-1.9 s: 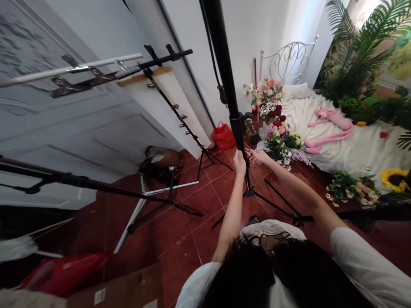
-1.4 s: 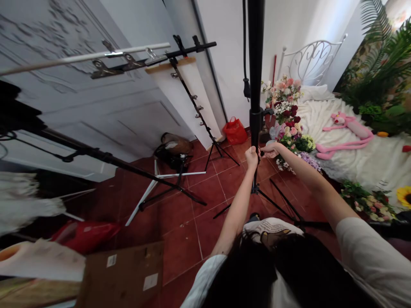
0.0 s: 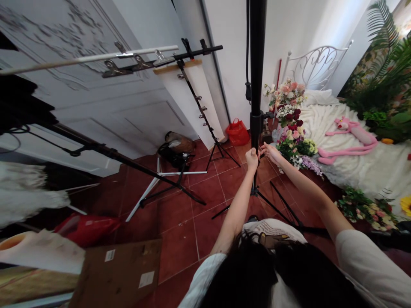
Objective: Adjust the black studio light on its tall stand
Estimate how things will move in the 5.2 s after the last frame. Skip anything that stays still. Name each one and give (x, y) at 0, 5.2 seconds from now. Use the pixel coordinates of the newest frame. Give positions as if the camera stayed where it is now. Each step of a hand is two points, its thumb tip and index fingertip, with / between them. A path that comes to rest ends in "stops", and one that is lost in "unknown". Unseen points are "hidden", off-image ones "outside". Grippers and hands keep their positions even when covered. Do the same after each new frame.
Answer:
right hand: (262, 139)/(261, 147) (262, 154)/(259, 153)

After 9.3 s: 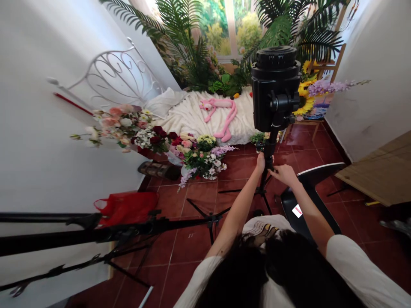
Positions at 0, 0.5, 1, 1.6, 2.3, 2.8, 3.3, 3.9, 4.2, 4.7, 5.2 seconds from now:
black boxy studio light on tall stand: (273, 133) (274, 133) (274, 131) (283, 104) stops
right hand: (267, 171)/(277, 177) (262, 157)/(273, 141) (256, 155)/(264, 152) (259, 129)/(267, 126) (274, 145)/(283, 142) (267, 170)/(279, 175) (274, 163)/(274, 176) (271, 170)/(281, 174) (266, 168)/(278, 173) (266, 168)/(274, 172) (265, 166)/(276, 175)

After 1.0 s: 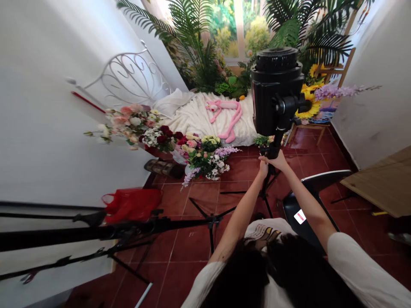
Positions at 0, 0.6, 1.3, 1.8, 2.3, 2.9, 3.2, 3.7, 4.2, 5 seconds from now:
black boxy studio light on tall stand: (279, 135) (288, 109) (285, 112) stops
left hand: (267, 152)/(269, 157) (268, 146)/(277, 158) (270, 140)/(277, 156) (271, 143)/(278, 157) (272, 141)/(277, 157) (271, 140)/(277, 156) (270, 140)/(277, 157) (271, 141)/(277, 158) (271, 141)/(278, 157) (268, 153)/(276, 158)
right hand: (259, 159)/(267, 157) (264, 133)/(271, 130) (278, 150)/(287, 147) (270, 174)/(282, 180) (277, 168)/(277, 181) (273, 175)/(284, 179) (269, 172)/(281, 178) (269, 172)/(276, 176) (268, 171)/(279, 180) (272, 168)/(276, 180)

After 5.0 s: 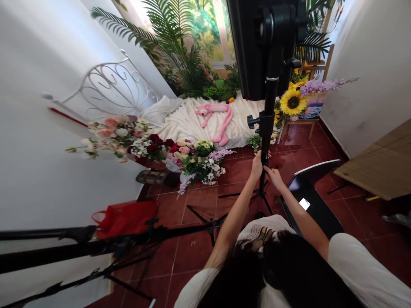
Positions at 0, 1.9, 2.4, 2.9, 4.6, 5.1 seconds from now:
black studio light with round reflector on tall stand: (153, 234) (5, 239) (5, 238) (14, 237) (12, 234) outside
black boxy studio light on tall stand: (269, 107) (259, 162) stops
left hand: (259, 150)/(267, 154) (150, 228)/(145, 232) (149, 228)/(146, 231) (148, 228)/(147, 230) (151, 227)/(144, 225) (153, 229)/(144, 228)

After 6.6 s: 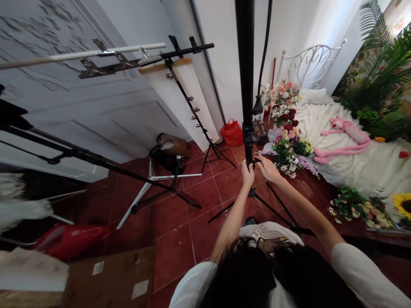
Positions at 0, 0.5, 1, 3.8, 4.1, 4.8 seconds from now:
black studio light with round reflector on tall stand: (248, 127) (248, 127) (248, 126) (252, 131) (256, 169) (256, 169)
left hand: (251, 163)/(250, 161) (251, 163)/(250, 160) (251, 163)/(251, 160) (252, 168)/(249, 162) (263, 187)/(260, 185) (374, 231)/(375, 232)

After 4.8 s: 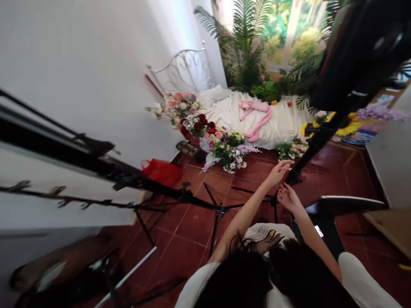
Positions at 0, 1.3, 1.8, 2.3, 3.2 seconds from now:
left hand: (289, 164)/(292, 163) (300, 163)/(303, 168) stops
right hand: (282, 183)/(283, 186) (301, 179)/(300, 185) (300, 179)/(301, 184) (298, 179)/(306, 185) unknown

